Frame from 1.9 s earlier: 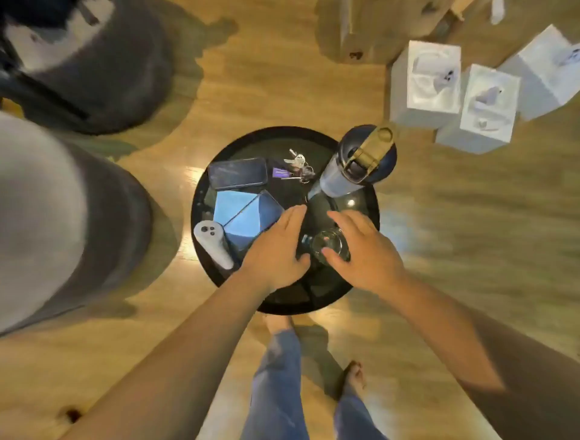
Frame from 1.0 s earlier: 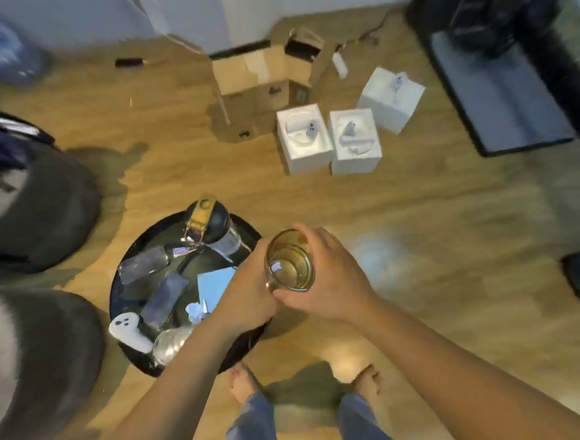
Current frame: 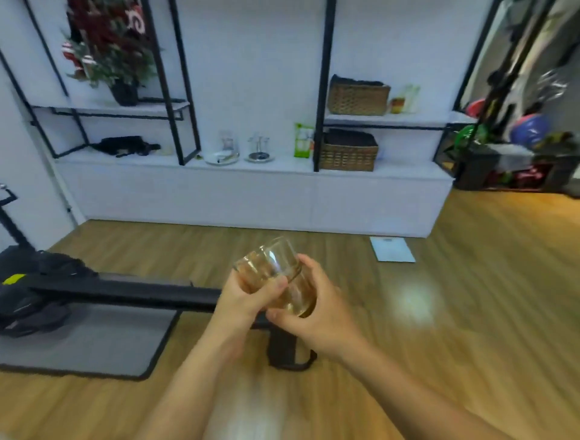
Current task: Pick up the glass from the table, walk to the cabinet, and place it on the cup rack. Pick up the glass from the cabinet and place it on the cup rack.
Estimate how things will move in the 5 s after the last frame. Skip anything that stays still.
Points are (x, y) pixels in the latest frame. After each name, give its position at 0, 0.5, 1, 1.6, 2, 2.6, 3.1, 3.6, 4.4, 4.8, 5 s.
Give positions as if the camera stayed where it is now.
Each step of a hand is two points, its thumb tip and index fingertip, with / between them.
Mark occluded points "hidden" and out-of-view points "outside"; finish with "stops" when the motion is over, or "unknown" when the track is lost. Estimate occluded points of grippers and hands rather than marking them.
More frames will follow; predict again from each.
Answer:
clear drinking glass: (276, 275) (393, 185) (397, 154) (335, 128) (287, 122) (250, 139) (253, 153) (259, 138) hidden hidden hidden
left hand: (295, 275)/(280, 254) (393, 176)/(382, 171) (399, 154)/(391, 145) (341, 127)/(336, 114) (291, 124)/(284, 111) (252, 136)/(248, 128) (250, 144)/(249, 142) (258, 128)/(259, 124) (332, 122)/(334, 121) (375, 111)/(378, 105) (392, 109)/(392, 101)
right hand: (274, 306)/(298, 249) (403, 186)/(413, 169) (400, 141)/(407, 131) (333, 126)/(333, 117) (287, 120)/(285, 111) (249, 138)/(248, 132) (251, 148)/(252, 145) (259, 129)/(260, 126) (332, 113)/(329, 106) (378, 110)/(382, 103) (392, 111)/(398, 103)

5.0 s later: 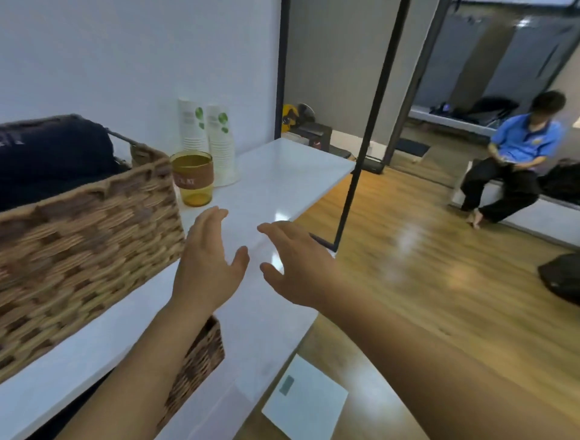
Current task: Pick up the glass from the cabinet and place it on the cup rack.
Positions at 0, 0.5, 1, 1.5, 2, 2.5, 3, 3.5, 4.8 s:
amber glass with brown sleeve: (193, 178) (193, 178) (200, 169) (225, 154) (266, 248) hidden hidden hidden hidden
left hand: (245, 242)/(226, 207) (227, 206)/(185, 180) (214, 186)/(178, 173) (235, 157)/(202, 148) (294, 245)/(182, 231) unknown
right hand: (259, 257)/(258, 217) (238, 202)/(239, 169) (197, 187)/(204, 160) (217, 176)/(226, 139) (273, 313)/(234, 260) unknown

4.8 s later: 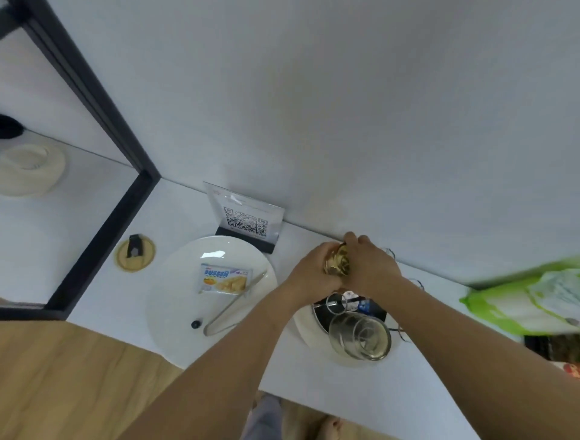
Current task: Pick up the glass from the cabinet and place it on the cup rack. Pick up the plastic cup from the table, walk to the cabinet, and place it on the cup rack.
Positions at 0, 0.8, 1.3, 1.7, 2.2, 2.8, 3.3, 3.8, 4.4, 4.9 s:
amber glass with brown sleeve: (337, 260) (353, 282) stops
left hand: (339, 284)/(340, 248) outside unknown
right hand: (333, 280)/(344, 243) outside unknown

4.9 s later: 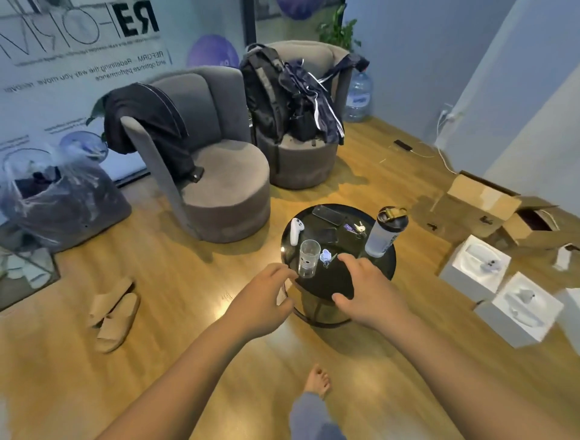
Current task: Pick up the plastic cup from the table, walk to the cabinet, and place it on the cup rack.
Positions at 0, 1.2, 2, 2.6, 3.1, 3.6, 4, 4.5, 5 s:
clear plastic cup with cartoon eyes: (308, 259) (311, 256) (360, 238) outside hidden hidden hidden hidden hidden
left hand: (296, 294)/(300, 271) (296, 260)/(318, 248) (340, 226)/(383, 213) unknown
right hand: (333, 292)/(340, 252) (299, 257)/(315, 256) (386, 254)/(367, 240) unknown

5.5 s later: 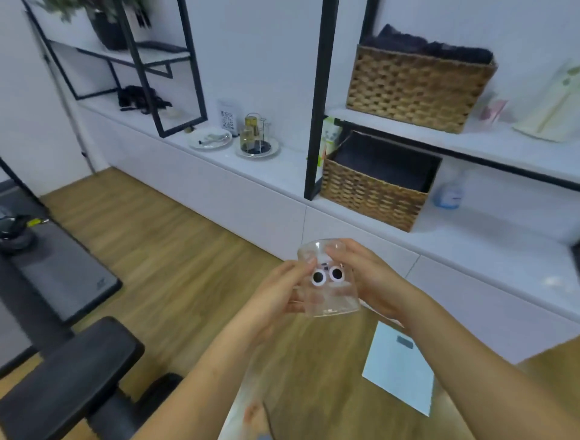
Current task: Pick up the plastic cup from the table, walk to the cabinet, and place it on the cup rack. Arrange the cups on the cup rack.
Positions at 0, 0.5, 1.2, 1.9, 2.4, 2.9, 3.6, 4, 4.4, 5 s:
clear drinking glass: (247, 140) (247, 140) (247, 140) (247, 121) (245, 118) (242, 104) (239, 78) stops
amber glass with brown sleeve: (252, 126) (252, 126) (252, 126) (252, 126) (252, 126) (252, 126) (252, 126) (252, 126) (252, 126) (264, 130)
clear plastic cup with cartoon eyes: (328, 278) (250, 160) (213, 117) (267, 100) (267, 116) (264, 131) (262, 133) (257, 131) (254, 129) (247, 126)
left hand: (313, 250)/(319, 261) (238, 149)/(244, 163) (206, 106)/(207, 113) (253, 117)/(252, 117) (247, 129)/(248, 125) (246, 128)/(245, 119) (250, 133)/(254, 134) (246, 130)/(249, 127) (245, 132)/(248, 129) (249, 125)/(248, 124)
right hand: (320, 242)/(317, 240) (239, 146)/(243, 147) (206, 107)/(210, 107) (259, 104)/(271, 95) (260, 120)/(270, 113) (259, 132)/(269, 126) (259, 136)/(267, 126) (250, 132)/(262, 127) (246, 130)/(260, 126) (260, 132)/(272, 129)

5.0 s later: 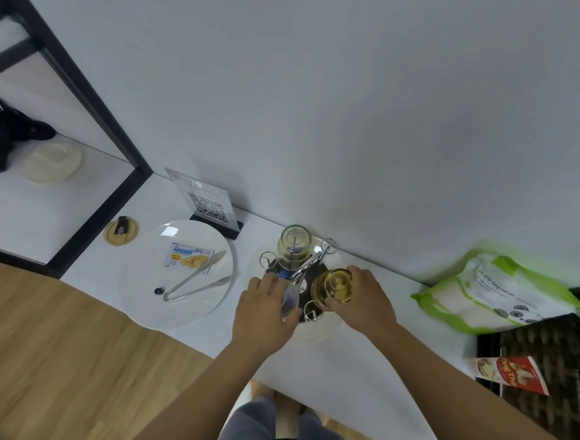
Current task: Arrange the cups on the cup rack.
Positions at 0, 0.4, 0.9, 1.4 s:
clear drinking glass: (295, 245) (295, 245) (295, 245) (317, 246)
amber glass with brown sleeve: (333, 288) (326, 296) (311, 305) (311, 305)
clear plastic cup with cartoon eyes: (287, 297) (279, 287) (270, 271) (265, 253)
left hand: (296, 303)/(286, 279) (286, 296)/(281, 269) (273, 289)/(274, 268) (279, 279)/(267, 256)
right hand: (325, 299)/(346, 267) (318, 308)/(335, 271) (332, 260)/(335, 240) (320, 265)/(334, 240)

